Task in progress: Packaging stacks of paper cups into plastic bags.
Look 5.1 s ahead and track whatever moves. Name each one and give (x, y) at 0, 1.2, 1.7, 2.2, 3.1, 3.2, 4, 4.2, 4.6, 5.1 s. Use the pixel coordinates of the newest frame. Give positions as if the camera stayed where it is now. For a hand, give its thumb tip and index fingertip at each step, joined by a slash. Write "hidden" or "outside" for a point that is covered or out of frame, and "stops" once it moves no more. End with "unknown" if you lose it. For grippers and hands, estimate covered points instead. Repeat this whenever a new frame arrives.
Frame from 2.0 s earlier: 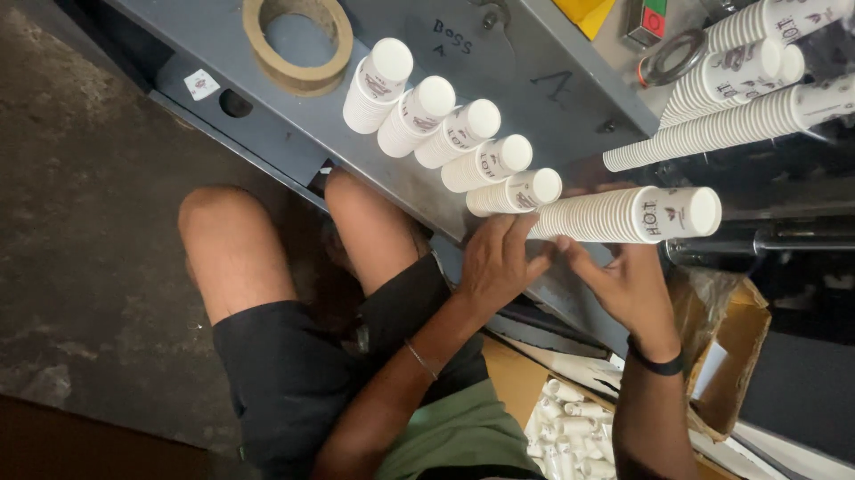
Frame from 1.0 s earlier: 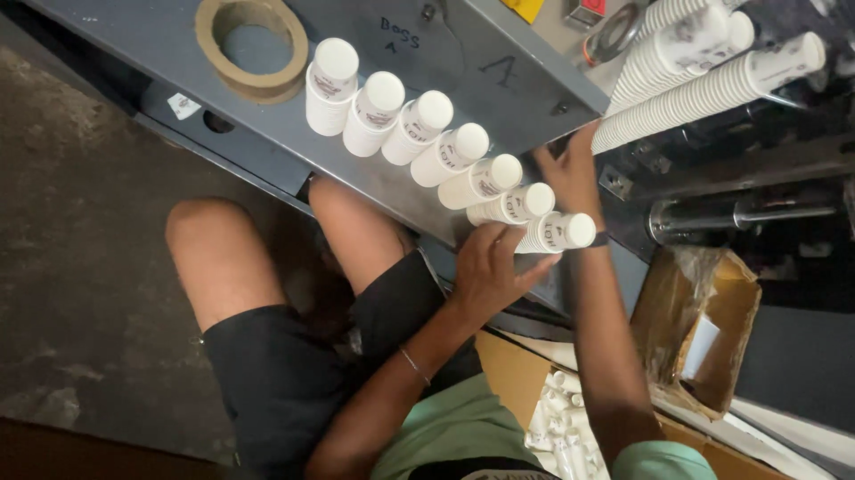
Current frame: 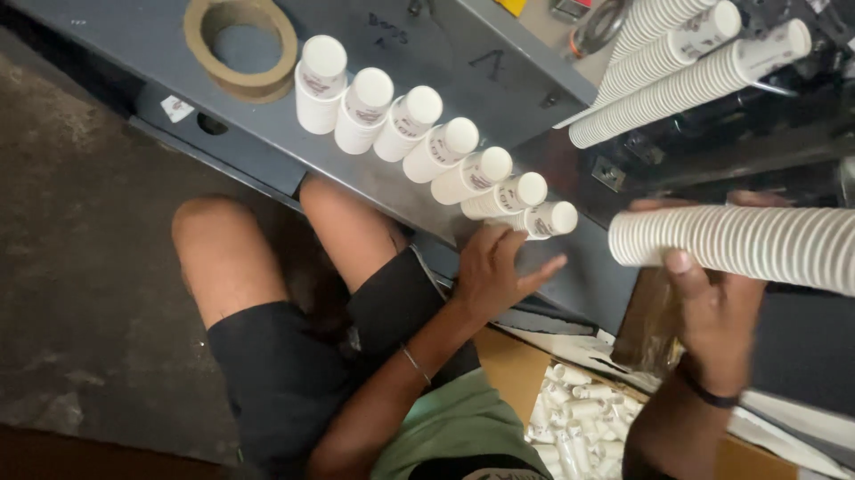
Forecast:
short stack of paper cups: hidden (587, 275) (577, 271) (581, 270) (621, 278) (621, 278) (621, 278) (621, 278) (621, 278) (583, 305)
small stack of paper cups: hidden (656, 281) (624, 219) stops
clear plastic bag: hidden hidden hidden hidden (731, 382) (680, 380) (403, 304) (492, 363) (475, 340) (587, 303)
left hand: (555, 258)/(524, 231) (577, 295)/(567, 265) (548, 291)/(541, 275) (558, 293)/(548, 271) (704, 376)/(698, 365) (666, 360)/(661, 354) (358, 343)/(354, 332) (481, 369)/(464, 370) (477, 352)/(490, 344) (542, 332)/(562, 318)
right hand: (653, 245)/(655, 208) (612, 299)/(665, 256) (652, 231)/(698, 203) (703, 323)/(707, 318) (811, 410)/(826, 378) (703, 402)/(734, 340) (525, 358)/(524, 337) (496, 397)/(498, 378) (503, 379)/(492, 363) (585, 334)/(582, 328)

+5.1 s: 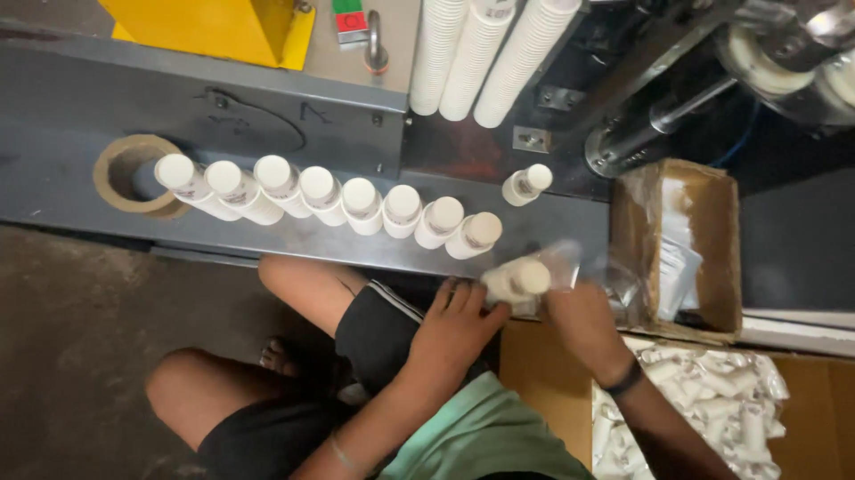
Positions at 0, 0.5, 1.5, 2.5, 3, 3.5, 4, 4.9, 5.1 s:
short stack of paper cups: (474, 235) (474, 235) (474, 235) (474, 235) (495, 253) (497, 369) (492, 357) hidden hidden
short stack of paper cups: (516, 280) (476, 364) (460, 353) hidden hidden hidden hidden hidden hidden
clear plastic bag: (532, 275) (475, 352) (463, 351) hidden hidden hidden hidden hidden hidden
clear plastic bag: hidden hidden (550, 259) (402, 316) (500, 241) (480, 350) (487, 353) hidden hidden
clear plastic bag: hidden hidden hidden hidden hidden (549, 256) (463, 297) (336, 358) (387, 318)
left hand: (482, 320)/(496, 300) (455, 369)/(460, 328) (429, 362)/(446, 348) (424, 368)/(433, 377) (463, 297)/(483, 272) (462, 363)/(457, 329) (464, 352)/(475, 334) (426, 361)/(407, 368) (419, 353)/(409, 361)
right hand: (551, 305)/(549, 299) (460, 377)/(454, 348) (465, 395)/(449, 318) (453, 377)/(444, 377) (521, 268)/(519, 249) (469, 354)/(459, 339) (473, 389)/(452, 311) (429, 383)/(441, 350) (446, 351)/(452, 336)

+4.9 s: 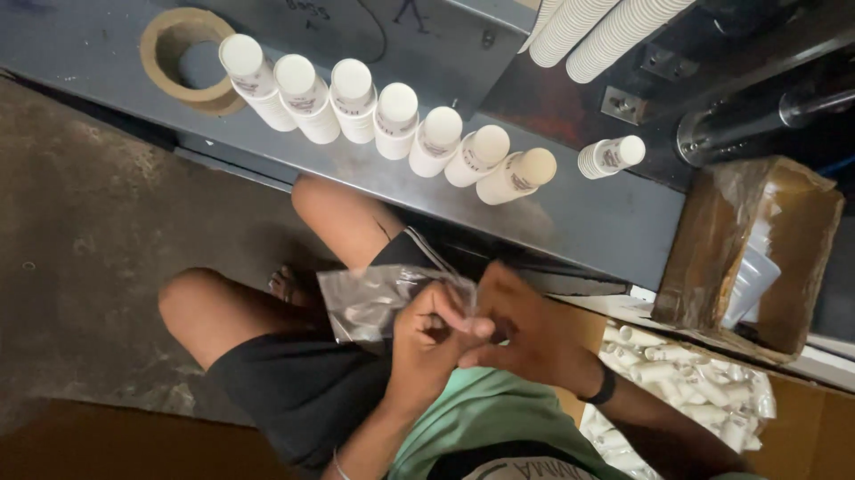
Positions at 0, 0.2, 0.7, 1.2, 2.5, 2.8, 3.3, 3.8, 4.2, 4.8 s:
short stack of paper cups: (477, 155) (477, 155) (477, 155) (477, 155) (477, 155) (477, 155) (477, 155) (477, 155) (477, 155) (486, 206)
short stack of paper cups: (516, 176) (516, 176) (516, 176) (541, 281) hidden hidden hidden hidden hidden hidden
clear plastic bag: (381, 301) (436, 269) (476, 255) (549, 278) hidden hidden hidden hidden hidden hidden
clear plastic bag: hidden hidden hidden hidden (770, 278) (656, 306) (464, 280) (422, 338) (402, 309) (473, 193)
left hand: (475, 320)/(452, 324) (465, 311)/(454, 317) (486, 282)/(478, 270) (474, 288)/(473, 263) (573, 345)/(571, 315) (627, 305)/(623, 284) (459, 313)/(466, 307) (431, 351)/(421, 354) (436, 311)/(435, 310) (453, 257)/(466, 234)
right hand: (474, 344)/(492, 312) (495, 314)/(504, 300) (538, 260)/(538, 253) (494, 345)/(486, 340) (810, 247)/(819, 245) (677, 299)/(672, 279) (460, 330)/(480, 285) (459, 351)/(455, 319) (452, 315)/(456, 311) (519, 223)/(504, 205)

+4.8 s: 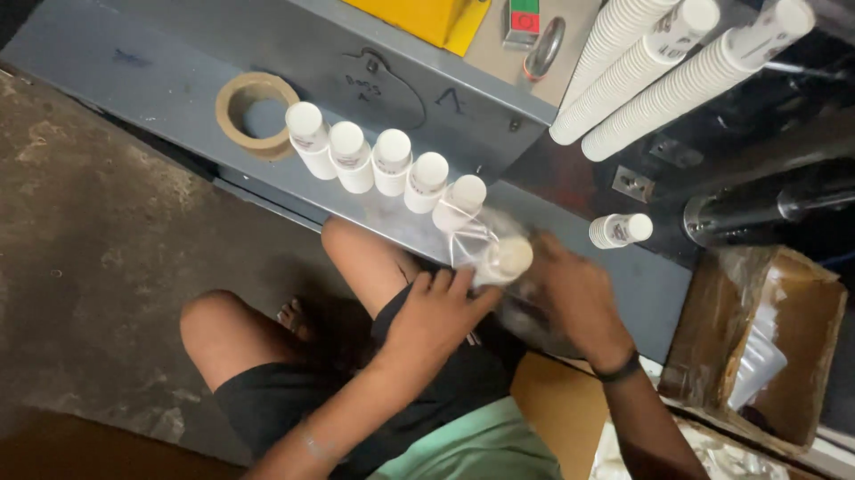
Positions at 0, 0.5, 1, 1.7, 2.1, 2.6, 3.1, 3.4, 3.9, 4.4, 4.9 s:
short stack of paper cups: (460, 203) (460, 203) (460, 203) (460, 203) (460, 203) (460, 203) (453, 262) (390, 341) (334, 349) (398, 418) (502, 402)
short stack of paper cups: (498, 264) (457, 339) (518, 358) hidden hidden hidden hidden hidden hidden hidden hidden
clear plastic bag: (488, 251) (461, 327) (515, 351) hidden hidden hidden hidden hidden hidden hidden hidden
clear plastic bag: hidden hidden hidden (381, 297) (432, 337) (476, 212) (455, 256) (388, 344) (351, 352) (407, 412) (496, 398)
left hand: (464, 308)/(479, 288) (448, 353)/(456, 308) (490, 381)/(511, 367) (354, 340)/(353, 341) (428, 342)/(425, 342) (443, 284)/(467, 260) (447, 329)/(445, 311) (371, 345)/(359, 346) (385, 393)/(346, 363) (398, 378)/(379, 331) (460, 381)/(471, 352)
right hand: (529, 283)/(516, 265) (467, 339)/(461, 312) (496, 396)/(492, 298) (498, 345)/(493, 328) (467, 380)/(454, 369) (508, 245)/(512, 227) (442, 405)/(442, 391) (430, 407)/(446, 332) (380, 374)/(373, 343) (427, 372)/(401, 365) (482, 404)/(468, 313)

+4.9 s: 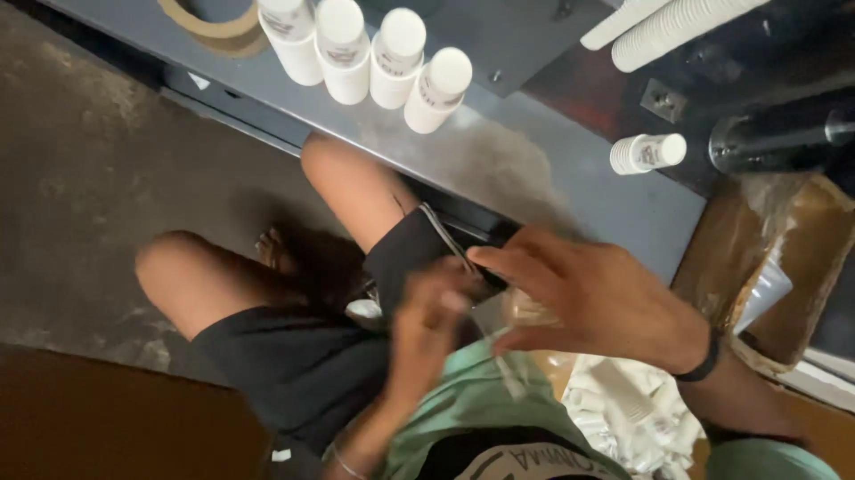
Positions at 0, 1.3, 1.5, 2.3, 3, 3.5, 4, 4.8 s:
short stack of paper cups: (438, 89) (438, 89) (438, 89) (448, 116) (433, 307) (577, 335) hidden hidden
tall stack of paper cups: hidden hidden hidden hidden hidden outside outside (778, 177)
clear plastic bag: hidden (378, 260) (377, 254) (427, 120) (433, 297) (573, 333) hidden hidden
left hand: (465, 318)/(477, 288) (387, 283)/(382, 281) (382, 282)/(371, 281) (433, 177)/(447, 149) (445, 287)/(434, 248) (538, 347)/(545, 327) (465, 284)/(453, 265) (463, 228)/(499, 210)
right hand: (497, 346)/(482, 249) (410, 294)/(432, 274) (417, 310)/(428, 296) (484, 128)/(490, 119) (489, 256)/(487, 240) outside unknown

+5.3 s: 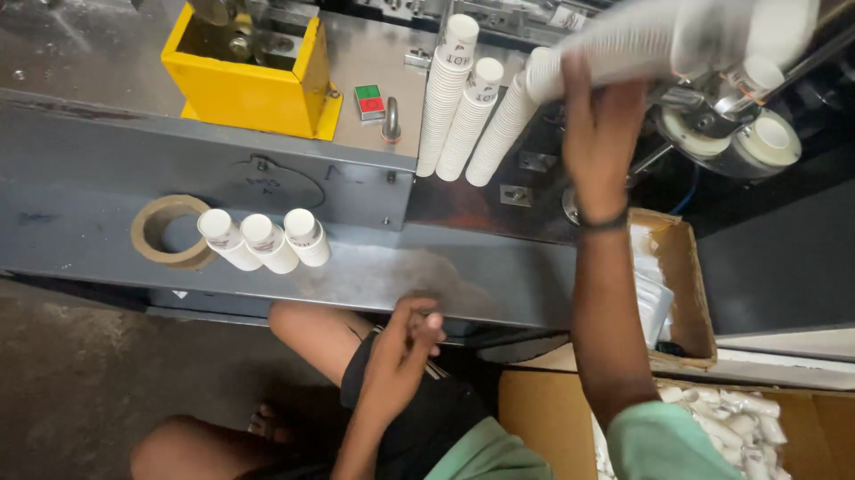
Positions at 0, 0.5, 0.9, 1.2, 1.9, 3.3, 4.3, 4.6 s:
tall stack of paper cups: (505, 125) (542, 173) (437, 164) (434, 169) (477, 185) hidden hidden hidden
tall stack of paper cups: (469, 120) (469, 120) (469, 120) (469, 120) (469, 120) (469, 120) (464, 246) (479, 268)
short stack of paper cups: hidden hidden hidden hidden hidden (436, 267) (416, 270) (416, 270)
left hand: (435, 318)/(436, 306) (444, 273)/(397, 240) (360, 250)/(313, 252) (355, 252)/(307, 250) (390, 263)/(346, 254) (457, 284)/(419, 272) (467, 287)/(426, 279) (482, 298)/(448, 283)
right hand: (564, 72)/(610, 41) (505, 157)/(545, 105) (327, 221)/(336, 174) (315, 248)/(305, 226) (371, 260)/(357, 232) (469, 192)/(485, 163) (458, 262)/(476, 214) (475, 288)/(489, 246)

